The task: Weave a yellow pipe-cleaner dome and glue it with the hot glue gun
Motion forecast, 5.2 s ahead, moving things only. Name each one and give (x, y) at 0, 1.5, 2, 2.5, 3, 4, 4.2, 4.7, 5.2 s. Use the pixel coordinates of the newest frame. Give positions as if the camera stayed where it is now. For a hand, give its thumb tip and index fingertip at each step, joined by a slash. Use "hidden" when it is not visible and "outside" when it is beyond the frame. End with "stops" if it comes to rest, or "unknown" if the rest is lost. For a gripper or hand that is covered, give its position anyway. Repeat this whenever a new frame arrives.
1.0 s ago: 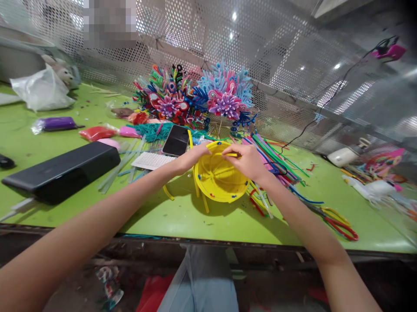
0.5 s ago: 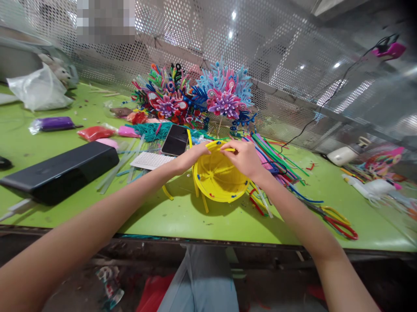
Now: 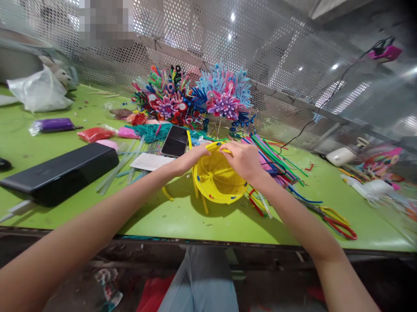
yellow pipe-cleaner dome: (221, 174) (212, 171) (209, 166) stops
left hand: (212, 153)/(220, 149) (198, 158)/(211, 147) (205, 146)/(201, 130) (264, 158)/(256, 158) (267, 163)/(250, 160) (267, 165)/(261, 161) (267, 163)/(252, 157) (261, 165)/(247, 164) (263, 163)/(248, 159)
right hand: (222, 151)/(219, 151) (231, 142)/(236, 128) (254, 171)/(257, 166) (255, 173)/(250, 156) (261, 170)/(257, 159) (268, 159)/(263, 160) (263, 161)/(257, 158) (254, 165)/(250, 166) (267, 162)/(254, 165)

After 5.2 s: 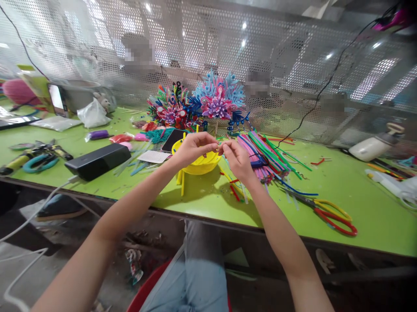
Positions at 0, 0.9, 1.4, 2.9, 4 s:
right hand: (222, 145)/(220, 151) (214, 154)/(219, 153) (213, 154)/(219, 154) (217, 151)/(220, 156) (220, 154)/(221, 157)

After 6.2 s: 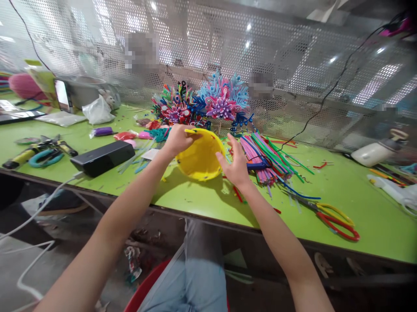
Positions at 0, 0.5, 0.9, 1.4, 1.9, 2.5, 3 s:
right hand: (217, 155)/(224, 134) (236, 149)/(236, 134) (215, 165)/(213, 155) (214, 163)/(212, 153) (211, 159)/(210, 148) (209, 162)/(206, 151) (209, 160)/(207, 151)

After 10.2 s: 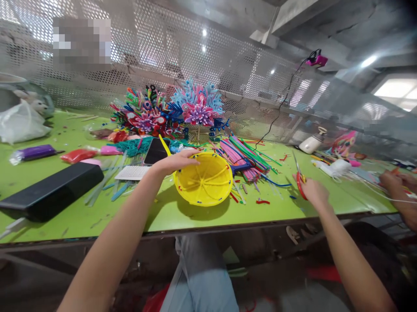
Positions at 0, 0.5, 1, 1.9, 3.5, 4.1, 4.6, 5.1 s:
yellow pipe-cleaner dome: (203, 179) (201, 175) (210, 146) (212, 145) (214, 144) (213, 142) (216, 146) (213, 147)
scissors with red and yellow handles: (300, 179) (299, 184) (297, 190) stops
left hand: (201, 163)/(206, 157) (192, 157)/(192, 159) (195, 141)/(191, 132) (202, 152)/(197, 146) unknown
right hand: (294, 176)/(300, 186) (281, 172)/(279, 172) (222, 153)/(215, 146) (217, 157)/(215, 154) (215, 161)/(216, 167) (214, 160)/(215, 164) (220, 159)/(221, 155) (219, 155)/(218, 153)

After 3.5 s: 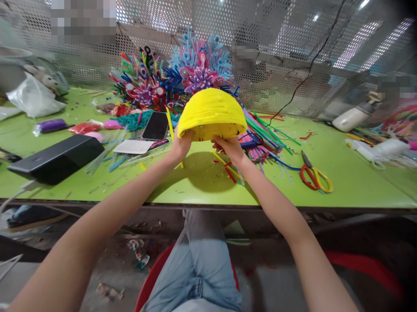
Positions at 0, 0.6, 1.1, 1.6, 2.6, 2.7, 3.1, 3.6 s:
right hand: (213, 136)/(213, 143) (210, 134)/(213, 140) (219, 134)/(222, 130) (218, 129)/(219, 128) (223, 128)/(221, 125) (223, 128)/(220, 125) (224, 126)/(218, 122) (221, 127)/(216, 124)

